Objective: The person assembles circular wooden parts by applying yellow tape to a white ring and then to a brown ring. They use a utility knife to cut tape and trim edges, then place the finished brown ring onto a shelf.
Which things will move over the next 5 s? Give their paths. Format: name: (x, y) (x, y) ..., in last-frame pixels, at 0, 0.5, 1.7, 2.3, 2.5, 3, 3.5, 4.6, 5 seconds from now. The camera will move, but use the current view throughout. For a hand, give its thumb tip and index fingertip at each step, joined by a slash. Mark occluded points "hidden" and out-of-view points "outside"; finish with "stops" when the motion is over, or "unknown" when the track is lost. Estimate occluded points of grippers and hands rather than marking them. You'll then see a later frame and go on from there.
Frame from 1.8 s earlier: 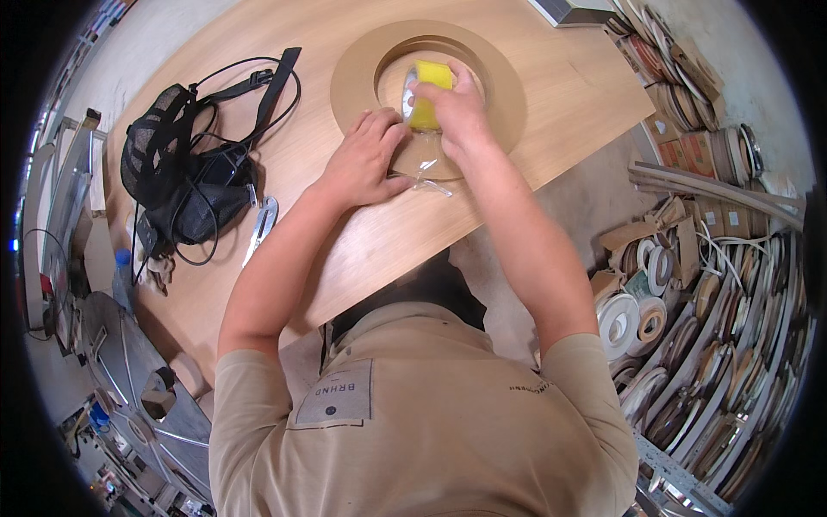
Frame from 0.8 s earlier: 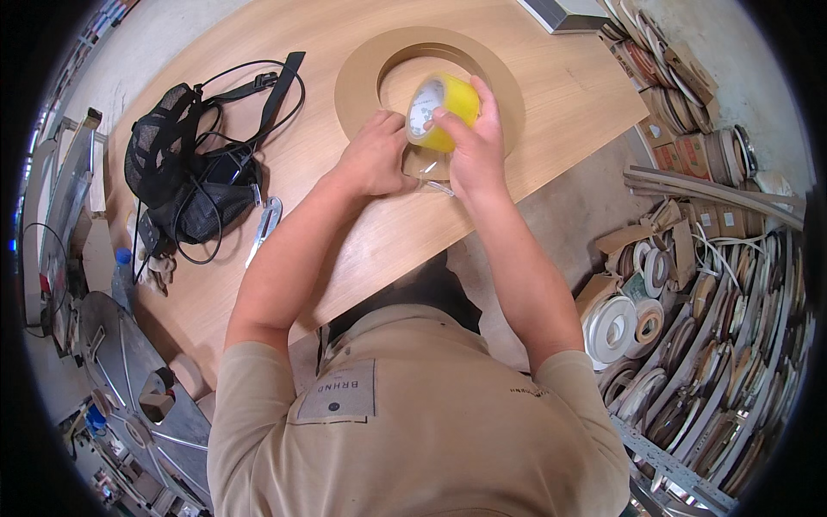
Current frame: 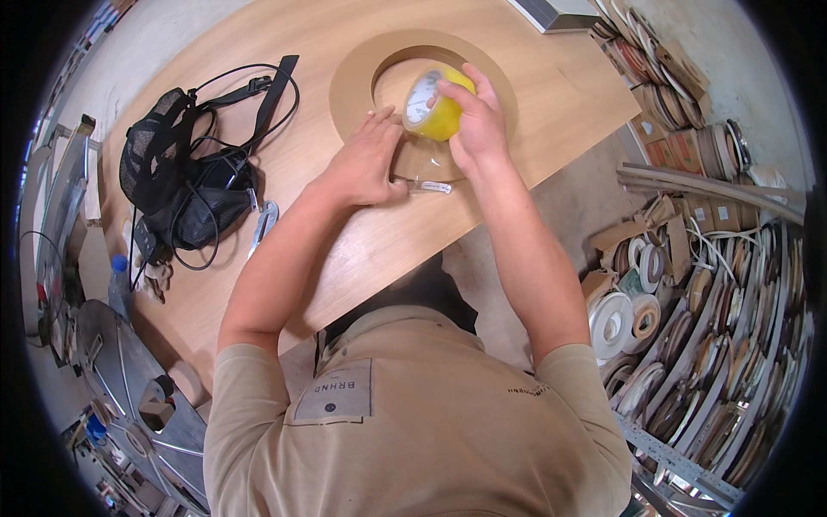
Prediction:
yellow tape roll: (437, 102) (435, 102) (433, 174) (430, 168) (418, 220) (433, 245) (483, 280) (456, 282) (458, 232)
brown edge banding ring: (423, 105) (423, 105) (423, 105) (423, 105) (423, 105) (417, 104) (433, 129) (428, 146) (446, 141)
left hand: (400, 179)/(403, 137) (404, 187)/(398, 181) (394, 186)/(391, 175) (398, 176)/(414, 129) (398, 177)/(412, 127) (395, 180)/(408, 127) (432, 215)/(451, 176) (434, 230)/(443, 172) (451, 209)/(452, 147)
right hand: (440, 83)/(461, 65) (436, 85)/(458, 64) (416, 200)/(450, 145) (411, 194)/(444, 141) (399, 239)/(430, 180) (423, 251)/(433, 211) (473, 289)/(475, 248) (444, 298)/(473, 254) (464, 244)/(466, 213)

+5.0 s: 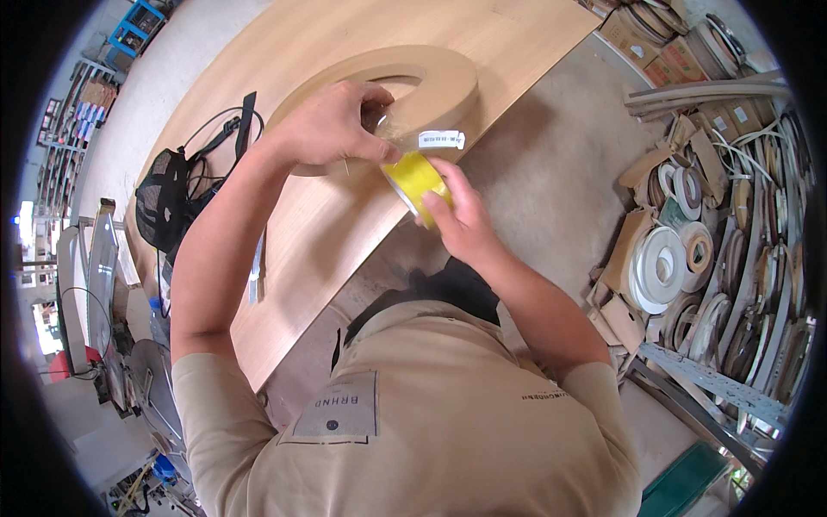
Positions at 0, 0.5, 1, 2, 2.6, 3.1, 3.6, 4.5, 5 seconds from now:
yellow tape roll: (416, 186) (372, 109) (385, 122) (440, 262) (457, 281) (454, 275) (445, 278) (487, 286) (439, 285)
brown edge banding ring: (372, 107) (366, 111) (365, 137) (370, 122) stops
silver utility knife: (256, 269) (256, 269) (256, 269) (256, 269) (256, 269) (259, 237) (274, 238) (253, 305) (239, 329)
left hand: (387, 162)/(385, 111) (395, 179)/(392, 121) (416, 208)/(408, 171) (400, 203)/(394, 152) (374, 219)/(365, 170) (269, 245)/(250, 241) (276, 224)/(275, 223) (234, 290)/(257, 282) (230, 342)/(232, 343)
right hand: (423, 194)/(422, 167) (392, 175)/(397, 144) (372, 131)/(388, 83) (426, 282)/(443, 223) (447, 256)/(441, 252) (446, 248)/(437, 253) (437, 248)/(429, 254) (478, 261)/(476, 271) (415, 280)/(418, 284)

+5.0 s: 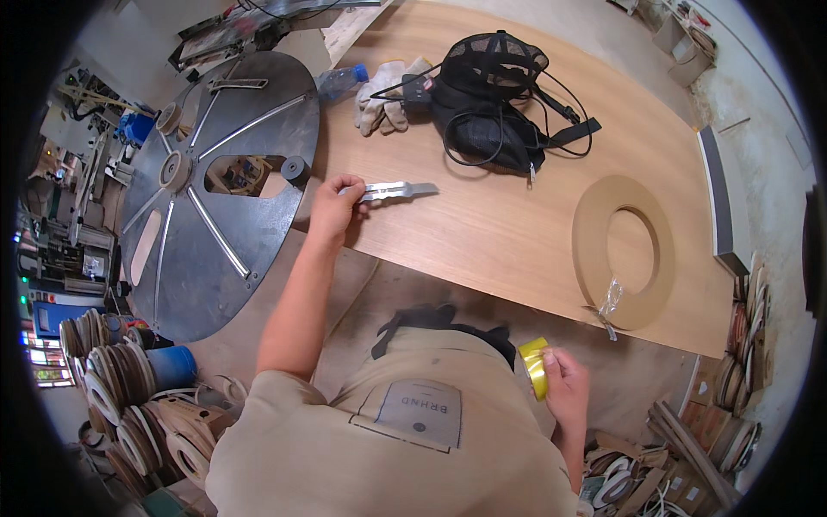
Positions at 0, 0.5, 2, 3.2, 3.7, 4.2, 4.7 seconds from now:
yellow tape roll: (535, 367) (514, 354) (531, 354) (411, 171) stops
brown edge banding ring: (624, 252) (624, 252) (624, 252) (624, 252) (624, 252) (622, 250) (608, 277)
silver utility knife: (392, 193) (369, 140) stops
left hand: (364, 183)/(364, 186) (501, 323)/(524, 291) (510, 347)/(513, 340) (356, 183)/(346, 161) (381, 203)/(351, 172) (565, 288)/(577, 263) (544, 349)/(552, 333)
right hand: (546, 354)/(537, 355) (517, 333)/(512, 329) (523, 359)/(529, 329) (464, 257)/(461, 222) (630, 336)/(647, 316) (585, 316)/(605, 265) (572, 342)/(589, 293)

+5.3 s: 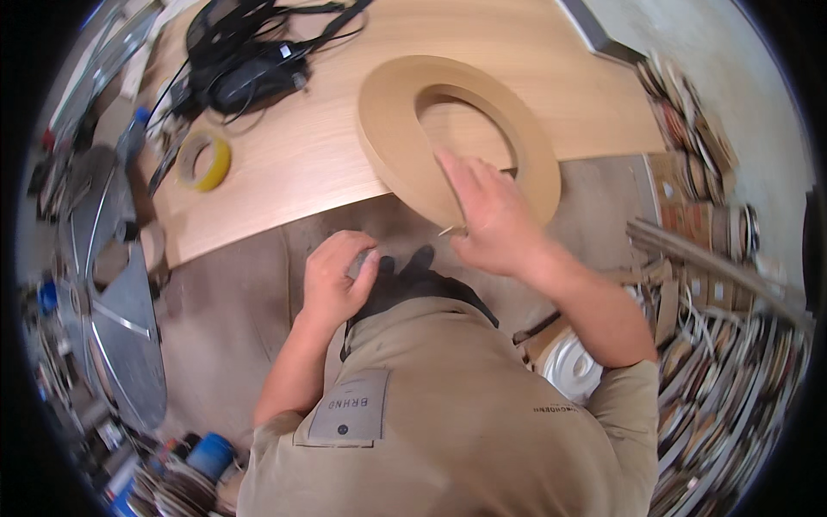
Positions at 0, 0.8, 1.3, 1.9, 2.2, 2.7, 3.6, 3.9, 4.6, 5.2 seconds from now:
brown edge banding ring: (459, 142) (612, 369) (590, 453) (608, 403) (654, 391) (742, 360) (780, 338) (781, 330) (766, 300) (769, 288)
left hand: (373, 254)/(370, 246) (496, 322)/(499, 315) (576, 389)/(584, 387) (624, 294)/(628, 292) (632, 297)/(635, 294) (666, 273)/(668, 271) (693, 263)/(692, 263) (697, 281)/(697, 284) (693, 266)/(691, 267) (707, 246)/(705, 246)
right hand: (462, 229)/(441, 154) (609, 376)/(618, 353) (586, 452)/(582, 445) (601, 408)/(596, 405) (643, 395)/(639, 394) (712, 371)/(731, 370) (761, 356)/(772, 352) (769, 353)/(778, 354) (748, 311)/(759, 301) (754, 298)/(764, 292)

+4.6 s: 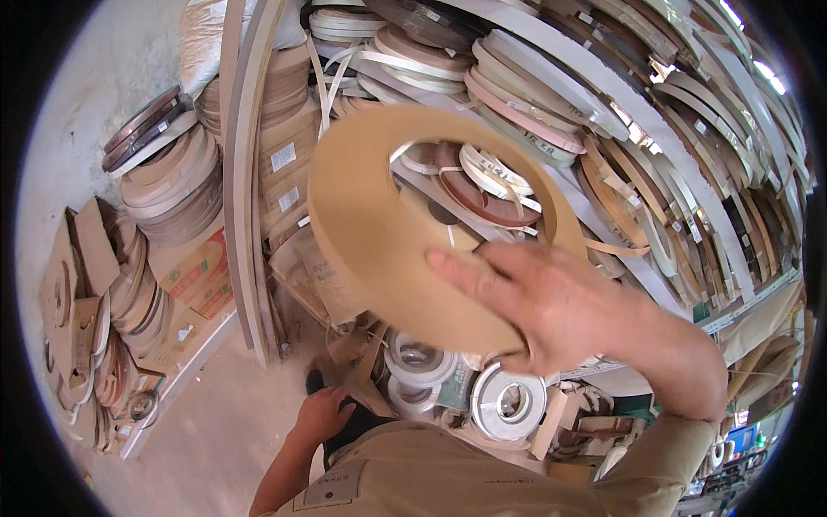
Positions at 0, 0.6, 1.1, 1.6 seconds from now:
brown edge banding ring: (446, 226) (304, 54) (305, 208) (372, 276)
left hand: (353, 408)/(348, 396) (255, 323)/(254, 314) (231, 325)/(230, 315) (236, 371)/(235, 363)
right hand: (504, 347)/(435, 249) (321, 109)/(289, 56) (310, 270)/(296, 208) (346, 308)/(351, 275)

